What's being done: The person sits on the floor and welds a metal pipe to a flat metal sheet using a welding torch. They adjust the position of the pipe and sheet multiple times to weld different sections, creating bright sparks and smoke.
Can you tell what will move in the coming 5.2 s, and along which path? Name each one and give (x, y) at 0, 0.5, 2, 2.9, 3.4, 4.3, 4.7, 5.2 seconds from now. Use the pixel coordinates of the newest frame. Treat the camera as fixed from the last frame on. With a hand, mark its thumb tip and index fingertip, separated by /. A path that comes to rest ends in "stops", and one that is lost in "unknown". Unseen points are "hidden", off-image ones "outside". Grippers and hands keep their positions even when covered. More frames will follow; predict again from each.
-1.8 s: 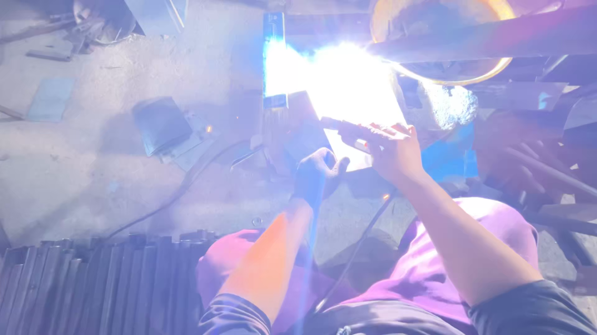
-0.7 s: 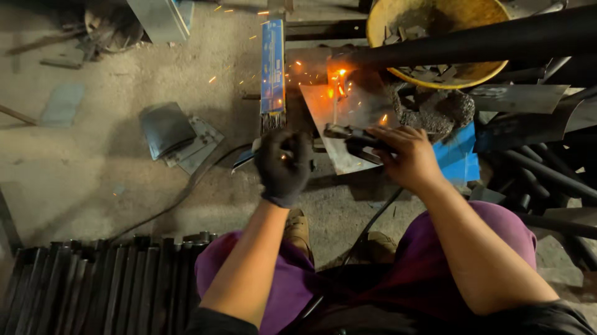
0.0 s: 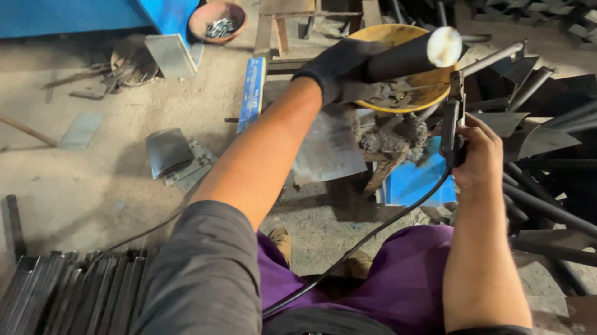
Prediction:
welding electrode holder: (453, 126) (490, 116) (350, 131) (347, 133) (347, 137) (348, 143) (344, 157) (352, 159)
long metal pipe: (378, 63) (257, 45) (181, 139) (181, 141) (187, 141) (192, 139) stops
curved metal sheet blade: (326, 144) (363, 95) (312, 68) (312, 71) (309, 70) (303, 68) (297, 69) (293, 67)
left hand: (381, 80)/(386, 55) outside (221, 123)/(206, 120) (228, 125)/(212, 119) (230, 122)/(214, 118) (234, 119)/(218, 117) (228, 118)/(214, 116) (226, 116)/(215, 115)
right hand: (465, 127)/(456, 115) (494, 120)/(498, 98) (337, 160)/(360, 125) (334, 160)/(357, 125) (335, 164)/(353, 131) (333, 166)/(356, 136) (339, 177)/(354, 149) (339, 180)/(360, 156)

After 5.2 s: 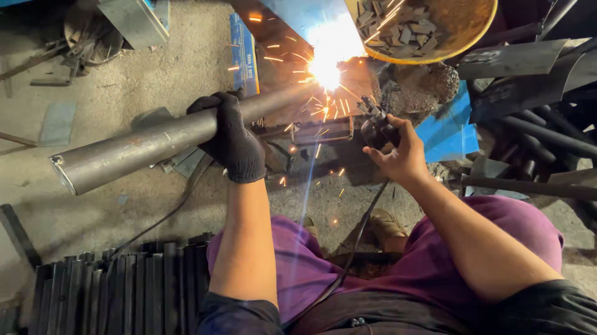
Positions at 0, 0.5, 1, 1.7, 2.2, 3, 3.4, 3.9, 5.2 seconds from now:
welding electrode holder: (377, 126) (376, 130) (377, 136) (374, 136) (373, 137) (369, 139) stops
long metal pipe: (191, 130) (194, 129) (197, 131) (201, 133) (197, 127) (197, 50) (201, 41) stops
curved metal sheet blade: (298, 23) (304, 26) (305, 29) (304, 27) (299, 28) (311, 25) (315, 26) (316, 22) (314, 20)
left hand: (229, 100)/(216, 101) (224, 100)/(216, 101) (214, 109)/(203, 110) (229, 107)/(217, 107) (237, 101)/(218, 98) (254, 39)/(235, 39) (256, 29)/(240, 32) (259, 30)/(243, 33) (254, 31)/(241, 31)
right hand: (364, 151)/(385, 121) (367, 152)/(385, 121) (371, 158)/(380, 131) (372, 156)/(381, 130) (369, 157)/(378, 130) (371, 157)/(376, 131) (370, 156)/(374, 133) (368, 157)/(369, 136) (370, 150)/(377, 132)

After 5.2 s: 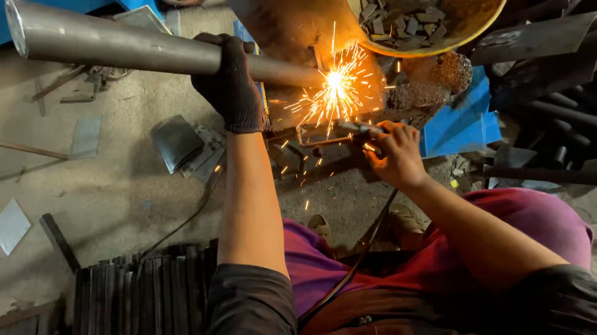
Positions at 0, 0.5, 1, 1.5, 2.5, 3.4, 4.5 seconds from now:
welding electrode holder: (368, 135) (416, 98) (428, 91) (441, 93) (385, 117) (450, 75) (416, 109)
long metal pipe: (187, 56) (184, 62) (204, 66) (220, 57) (207, 41) (204, 49) (361, 225)
curved metal sheet blade: (297, 23) (292, 24) (292, 15) (300, 15) (295, 17) (295, 21) (442, 82)
left hand: (236, 40)/(223, 41) (232, 45)/(214, 47) (261, 50)/(248, 53) (263, 39)/(253, 43) (255, 24)/(243, 24) (249, 30)/(239, 33) (370, 226)/(378, 221)
right hand: (370, 150)/(375, 132) (394, 122)/(426, 93) (405, 118)/(439, 90) (418, 130)/(454, 97) (372, 143)/(396, 109) (448, 81)/(453, 66) (411, 153)/(430, 96)

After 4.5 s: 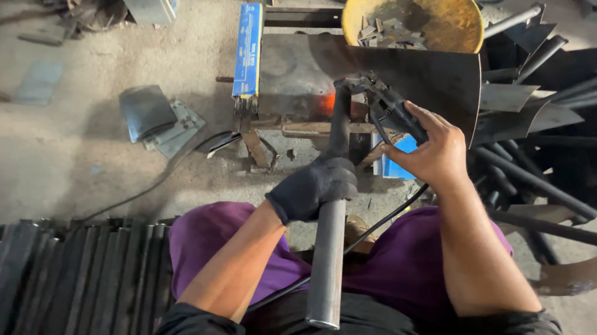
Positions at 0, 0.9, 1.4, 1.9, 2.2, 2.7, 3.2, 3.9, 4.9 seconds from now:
long metal pipe: (334, 200) (346, 213) (344, 212) (339, 208) (335, 208) (334, 203) (330, 202) (324, 193) (318, 190)
curved metal sheet blade: (424, 86) (425, 102) (428, 98) (429, 94) (428, 91) (425, 89) (424, 86) (418, 76) (414, 67)
left hand: (341, 203)/(351, 196) (356, 210)/(359, 214) (350, 211)/(358, 209) (349, 206)/(357, 201) (350, 209)/(355, 197) (346, 199)/(352, 193) (347, 194)/(351, 190) (338, 184)/(344, 182) (325, 151)/(337, 145)

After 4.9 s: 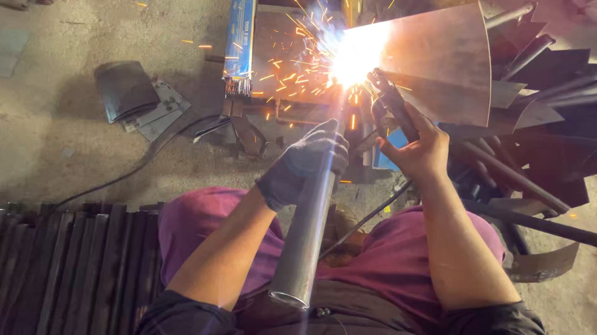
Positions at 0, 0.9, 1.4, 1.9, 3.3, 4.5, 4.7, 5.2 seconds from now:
welding electrode holder: (392, 104) (389, 107) (390, 109) (409, 100) (399, 107) (397, 108) (397, 108) (401, 104)
long metal pipe: (317, 186) (314, 185) (314, 187) (340, 207) (337, 210) stops
curved metal sheet blade: (427, 63) (423, 59) (422, 60) (439, 85) stops
left hand: (326, 146)/(340, 140) (335, 173)/(337, 168) (339, 179)/(338, 171) (350, 203)/(360, 203) (351, 201)/(360, 201) (350, 199)/(357, 199) (348, 199)/(357, 197) (340, 156)/(327, 168)
right hand: (381, 141)/(405, 103) (378, 142)/(405, 106) (377, 142)/(404, 106) (397, 135)/(428, 100) (386, 139)/(411, 103) (384, 140)/(414, 103) (384, 140)/(413, 105) (388, 136)/(417, 101)

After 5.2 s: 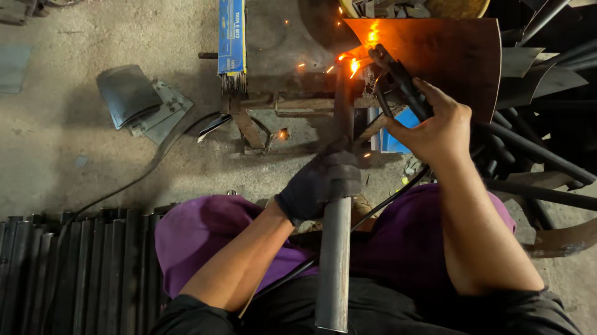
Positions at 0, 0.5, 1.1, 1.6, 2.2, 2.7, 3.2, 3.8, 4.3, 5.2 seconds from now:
welding electrode holder: (401, 84) (400, 91) (399, 86) (385, 90) (381, 91) (378, 94) stops
long metal pipe: (338, 203) (336, 204) (262, 148) (255, 146) (247, 139) (242, 137) (235, 135) stops
curved metal sheet blade: (437, 58) (436, 59) (363, 14) (365, 16) (356, 18) (353, 22) (352, 24) (352, 24) stops
left hand: (340, 146)/(326, 160) (349, 187)/(359, 166) (300, 132)/(283, 127) (295, 133)/(274, 124) (282, 130)/(259, 120) (275, 131)/(252, 120) (267, 129)/(246, 116) stops
right hand: (390, 120)/(419, 78) (381, 120)/(412, 79) (388, 119)/(415, 85) (372, 119)/(396, 92) (365, 121)/(392, 91) (363, 123)/(390, 94) stops

